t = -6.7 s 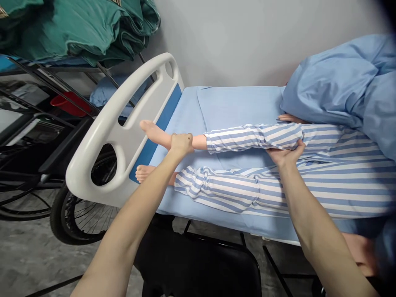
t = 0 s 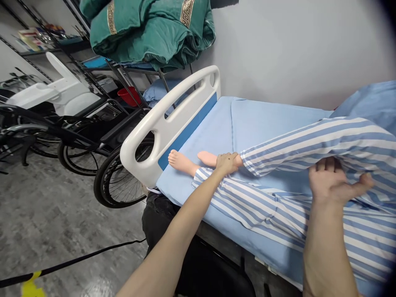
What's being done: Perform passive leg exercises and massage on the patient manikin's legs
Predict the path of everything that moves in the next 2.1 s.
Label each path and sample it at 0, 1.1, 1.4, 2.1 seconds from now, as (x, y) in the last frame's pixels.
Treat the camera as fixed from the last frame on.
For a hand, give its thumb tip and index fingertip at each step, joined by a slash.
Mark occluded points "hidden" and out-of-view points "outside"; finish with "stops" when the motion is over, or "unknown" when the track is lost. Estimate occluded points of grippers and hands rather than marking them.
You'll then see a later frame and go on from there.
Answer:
manikin leg in striped pajamas: (316, 144) (273, 168) stops
right hand: (365, 177)/(345, 163) (310, 173)/(307, 168) (311, 173)/(307, 171) (280, 220)/(279, 210)

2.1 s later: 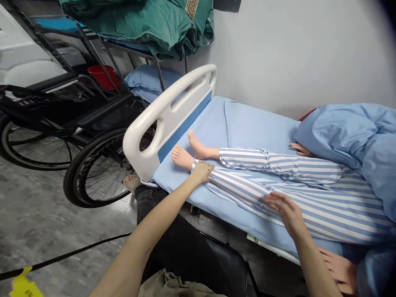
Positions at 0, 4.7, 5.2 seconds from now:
manikin leg in striped pajamas: (263, 198) (269, 203) (284, 206)
left hand: (208, 178)/(213, 170) (202, 184)/(208, 177) (208, 189)/(213, 180)
right hand: (273, 200)/(270, 193) (302, 223)/(291, 211) (335, 239)/(312, 214)

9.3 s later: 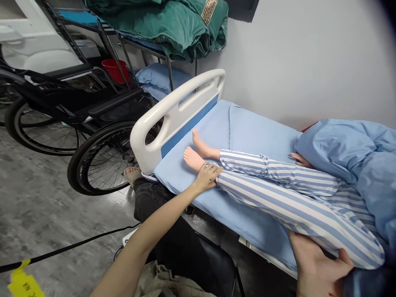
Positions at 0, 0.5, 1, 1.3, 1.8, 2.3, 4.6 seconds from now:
manikin leg in striped pajamas: (291, 209) (266, 204) (263, 200) stops
left hand: (215, 179)/(222, 168) (202, 171)/(208, 169) (204, 167)/(209, 161) (203, 168)/(211, 160) (208, 176)/(211, 167) (214, 178)/(216, 167) unknown

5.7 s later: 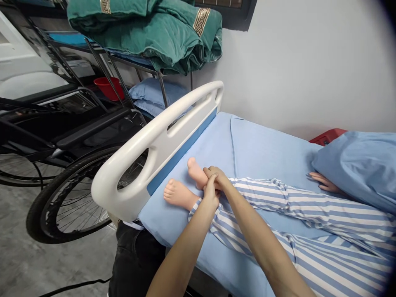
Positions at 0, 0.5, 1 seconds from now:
left hand: (217, 174)/(216, 177) (212, 176)/(216, 179) (214, 184)/(214, 181)

